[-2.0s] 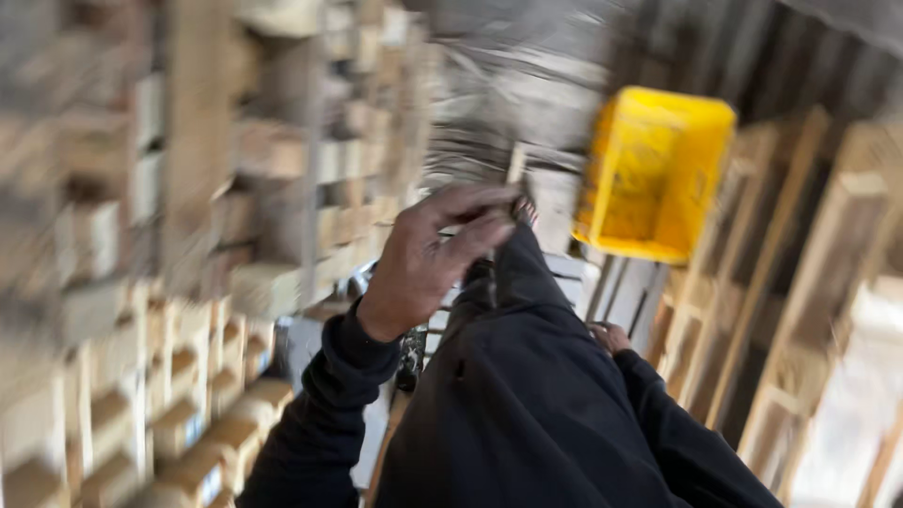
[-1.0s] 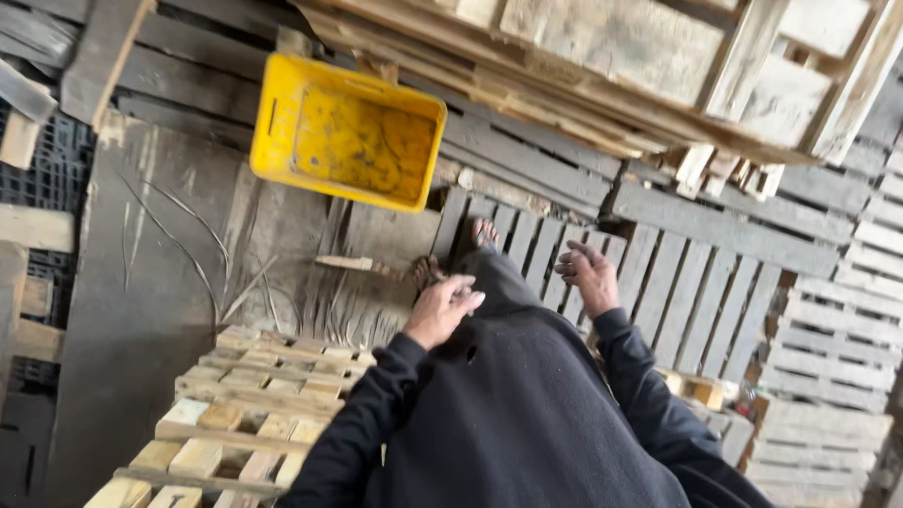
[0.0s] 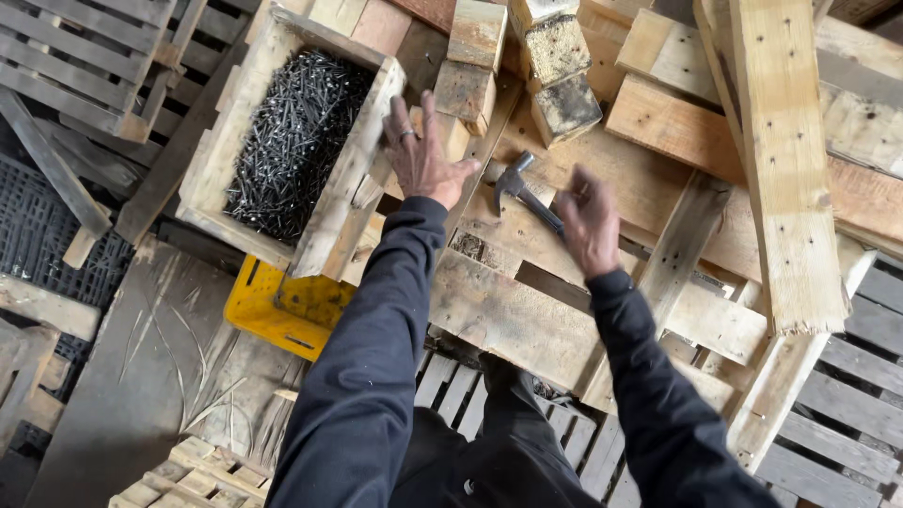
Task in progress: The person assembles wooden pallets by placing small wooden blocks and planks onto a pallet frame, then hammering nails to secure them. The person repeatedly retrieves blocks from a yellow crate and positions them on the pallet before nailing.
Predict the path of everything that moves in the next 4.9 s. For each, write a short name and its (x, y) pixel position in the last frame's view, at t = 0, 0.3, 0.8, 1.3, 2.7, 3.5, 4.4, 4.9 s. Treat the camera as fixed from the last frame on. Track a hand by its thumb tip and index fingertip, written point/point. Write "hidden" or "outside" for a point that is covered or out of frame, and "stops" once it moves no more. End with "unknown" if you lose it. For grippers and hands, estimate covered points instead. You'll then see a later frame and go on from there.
reddish wooden block: (450, 137) (438, 143) (441, 151) (471, 310) (459, 329) (453, 321) (451, 316) (453, 312)
yellowish wooden block: (566, 109) (558, 108) (585, 158) (542, 363) (547, 363) (508, 346) (506, 350) (507, 356)
brown wooden block: (463, 95) (463, 95) (463, 95) (463, 95) (463, 95) (463, 95) (537, 248) (562, 367)
left hand: (474, 163)/(418, 89) (470, 162)/(402, 104) (468, 165)/(412, 106) (479, 337)/(469, 263) (438, 354)/(460, 301) (494, 379)/(529, 314) (490, 382)/(522, 323) (488, 381)/(522, 317)
right hand: (558, 198)/(576, 170) (530, 114)/(611, 39) (563, 177)/(636, 132) (523, 390)/(572, 353) (542, 385)/(582, 346) (519, 273)/(542, 228) (524, 270)/(573, 232) (528, 400)/(533, 382)

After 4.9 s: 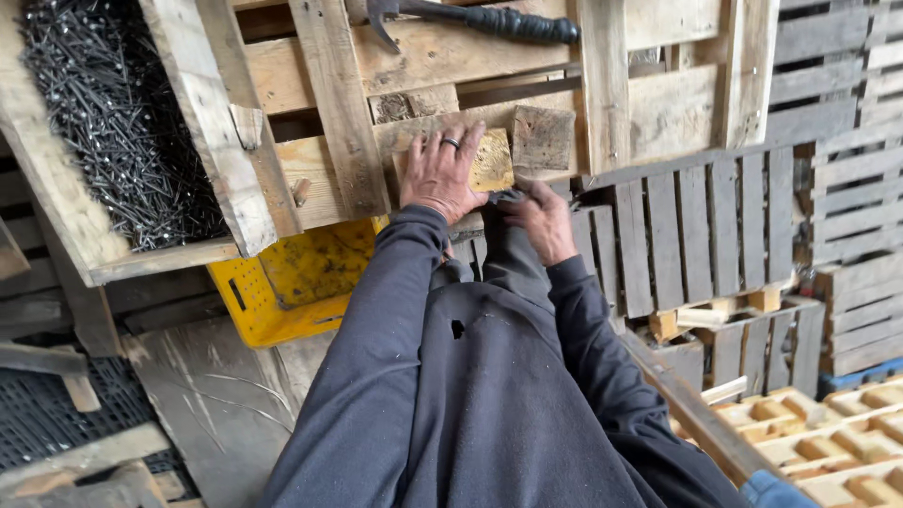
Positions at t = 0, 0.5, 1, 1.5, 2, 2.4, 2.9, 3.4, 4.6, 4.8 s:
claw hammer: (466, 17) (466, 17) (466, 17) (466, 17) outside (612, 226) (532, 200) (643, 252) (700, 42) (721, 56)
brown wooden block: (543, 140) (541, 128) (570, 131) (519, 119) (516, 103) (423, 143) (432, 131) (436, 130) (546, 132) (567, 145)
left hand: (487, 203)/(476, 118) (494, 203)/(479, 114) (519, 200)/(484, 97) (520, 172)/(481, 95) (524, 149)/(472, 82) (449, 171)/(378, 118) (460, 173)/(385, 115) (462, 179)/(386, 116) (559, 169)/(509, 83) (569, 192)/(565, 100)
right hand: (532, 192)/(527, 175) (541, 163)/(568, 94) (607, 130)/(547, 136) (570, 34)/(574, 23) (526, 37)/(541, 32) (601, 273)/(602, 277) (575, 239)/(588, 243) (598, 281)/(586, 264) (694, 109)/(714, 78) (660, 136)/(676, 110)

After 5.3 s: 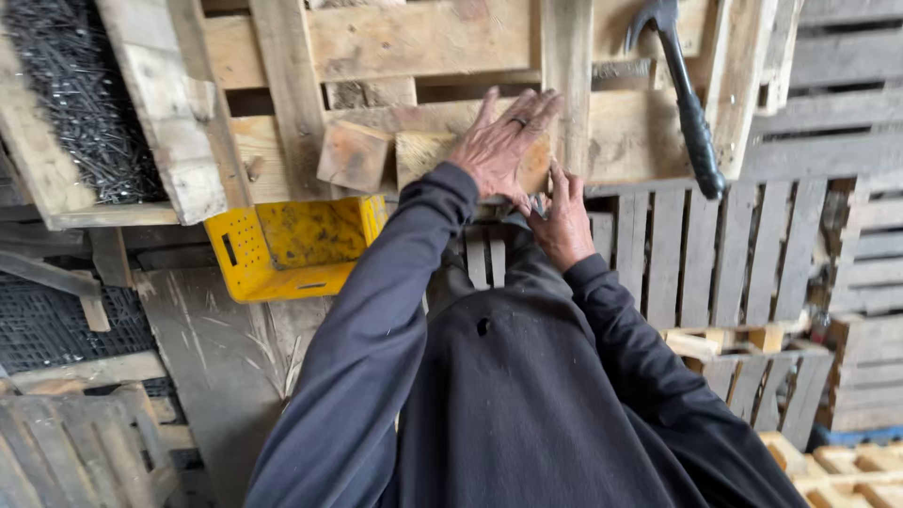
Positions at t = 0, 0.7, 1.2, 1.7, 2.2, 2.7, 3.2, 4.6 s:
claw hammer: (684, 92) (684, 92) (684, 92) (684, 92) (684, 92) (700, 74) (674, 42) (682, 65)
yellowish wooden block: (423, 157) (423, 157) (423, 157) (423, 157) (440, 153) (662, 163) (677, 147) hidden
brown wooden block: (525, 159) (506, 160) (511, 156) (512, 156) (520, 157) stops
pale wooden plank: outside outside outside outside outside outside outside (547, 182)
left hand: (521, 207)/(548, 94) (417, 206)/(403, 113) (403, 193)/(397, 105) (372, 183)/(382, 102) (457, 197)/(429, 110) (649, 188)/(672, 124) (682, 200)/(683, 112) (414, 214)/(434, 206)
right hand: (526, 208)/(558, 157) (483, 187)/(551, 115) (541, 175)/(488, 122) (526, 180)/(493, 126) (545, 195)/(544, 121) (724, 151)/(734, 102) (703, 105)/(709, 71) (686, 219)/(666, 143)

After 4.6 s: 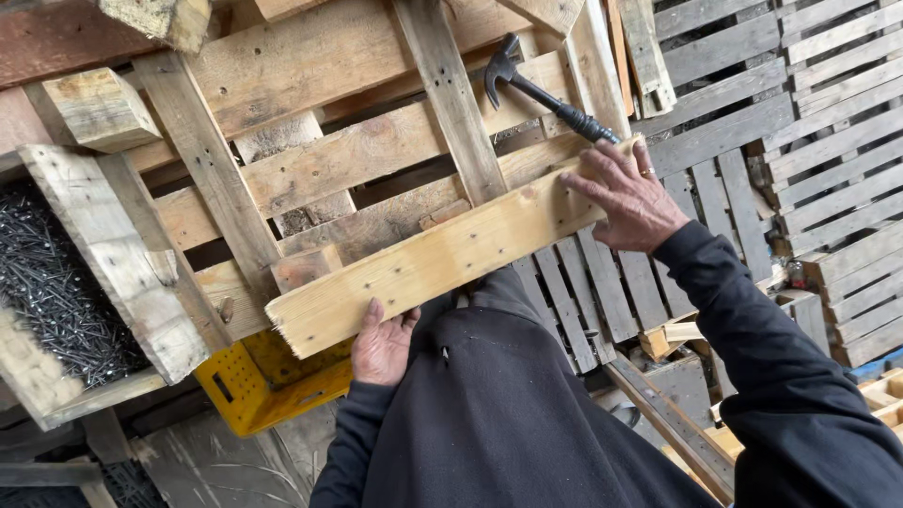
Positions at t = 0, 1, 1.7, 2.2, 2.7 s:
left hand: (375, 299)/(391, 286) (593, 219)/(596, 139) (562, 225)/(555, 154) (572, 229)/(574, 158) (553, 252)/(559, 161)
right hand: (605, 228)/(562, 174) (584, 214)/(591, 169) (572, 216)/(564, 153) (568, 223)/(563, 162) (567, 224)/(558, 163)

